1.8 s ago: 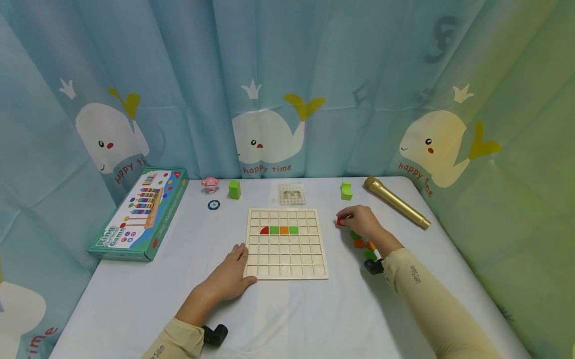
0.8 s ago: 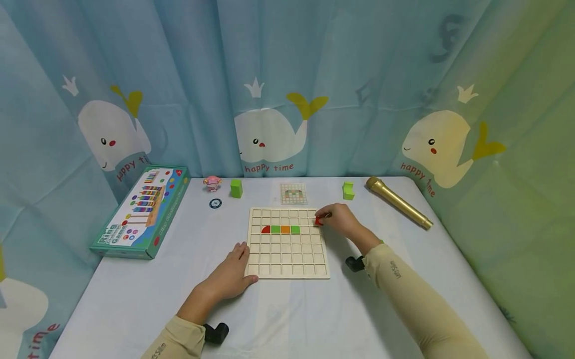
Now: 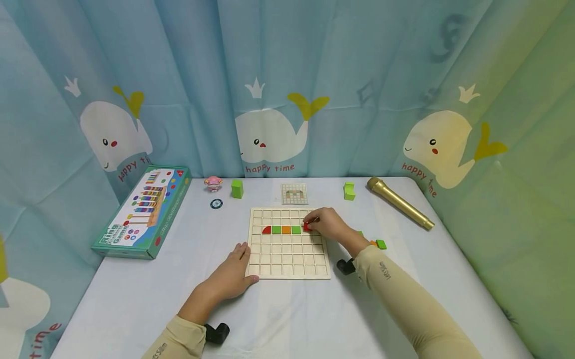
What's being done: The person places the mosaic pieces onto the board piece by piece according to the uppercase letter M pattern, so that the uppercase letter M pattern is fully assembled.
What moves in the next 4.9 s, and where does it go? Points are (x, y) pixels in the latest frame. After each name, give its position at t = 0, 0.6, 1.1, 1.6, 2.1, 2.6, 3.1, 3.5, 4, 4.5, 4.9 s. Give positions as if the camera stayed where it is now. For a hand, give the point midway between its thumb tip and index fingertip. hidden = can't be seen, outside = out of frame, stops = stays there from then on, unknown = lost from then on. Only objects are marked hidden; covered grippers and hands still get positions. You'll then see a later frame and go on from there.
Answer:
green square mosaic tile: (359, 233) (359, 233) (359, 233) (359, 233) (359, 233) (359, 233) (357, 234) (357, 234) (355, 233) (343, 230) (333, 228)
right hand: (316, 224) (314, 229) (314, 229) (323, 226) (345, 223) (359, 226) (367, 232) (367, 234) (366, 233) (355, 228) (345, 226)

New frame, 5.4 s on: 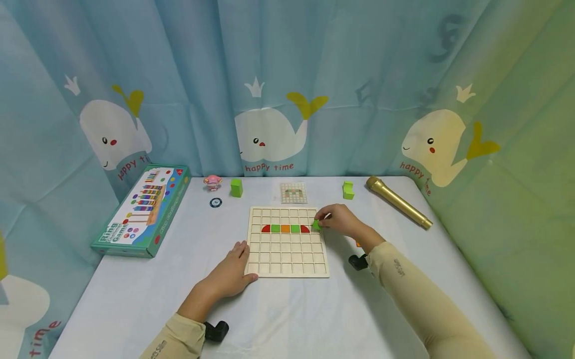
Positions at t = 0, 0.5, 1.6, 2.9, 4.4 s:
green square mosaic tile: (316, 226) (298, 225) (270, 233) (265, 238) (265, 237)
right hand: (328, 222) (311, 222) (281, 229) (276, 234) (343, 232)

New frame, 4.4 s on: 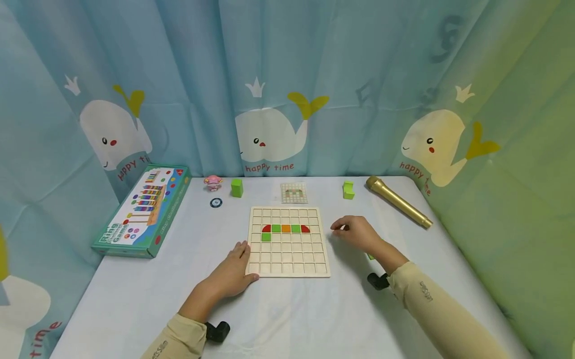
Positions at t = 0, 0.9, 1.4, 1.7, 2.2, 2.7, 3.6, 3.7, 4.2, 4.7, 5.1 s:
orange square mosaic tile: hidden (360, 242) (361, 241) (360, 240) (357, 239) (352, 238) (326, 230) (323, 230) (306, 232) (290, 235) (280, 238)
right hand: (344, 231) (370, 241) (369, 244) (369, 244) (366, 242) (362, 238) (336, 231) (332, 230) (316, 233) (299, 237) (290, 238)

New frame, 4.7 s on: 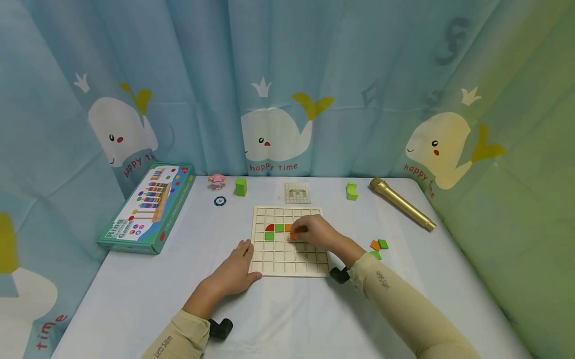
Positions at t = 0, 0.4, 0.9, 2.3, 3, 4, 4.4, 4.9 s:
orange square mosaic tile: (294, 234) (283, 237) (274, 243) (269, 245) stops
right hand: (303, 236) (293, 237) (286, 240) (282, 244) (315, 235) (363, 231) (380, 234) (392, 244)

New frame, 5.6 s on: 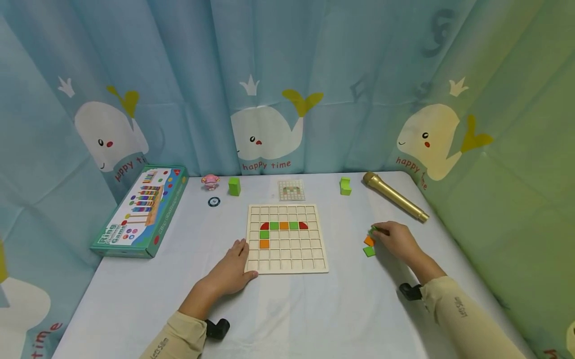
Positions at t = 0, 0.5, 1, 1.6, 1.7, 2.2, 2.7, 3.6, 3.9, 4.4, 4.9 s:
green square mosaic tile: (372, 232) (362, 231) (350, 231) (337, 229) (335, 229) (325, 228) (314, 230) (295, 233) (291, 233) (284, 234) (284, 234)
right hand: (384, 231) (372, 229) (363, 228) (350, 227) (348, 227) (338, 227) (326, 228) (309, 230) (304, 230) (297, 231) (296, 233)

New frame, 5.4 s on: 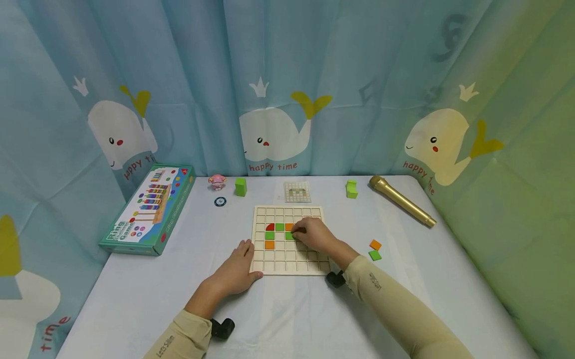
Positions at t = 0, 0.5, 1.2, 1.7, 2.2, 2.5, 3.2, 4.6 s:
right hand: (303, 235) (313, 235) (332, 236) (345, 238) (361, 239) (366, 243) (381, 251) (380, 254)

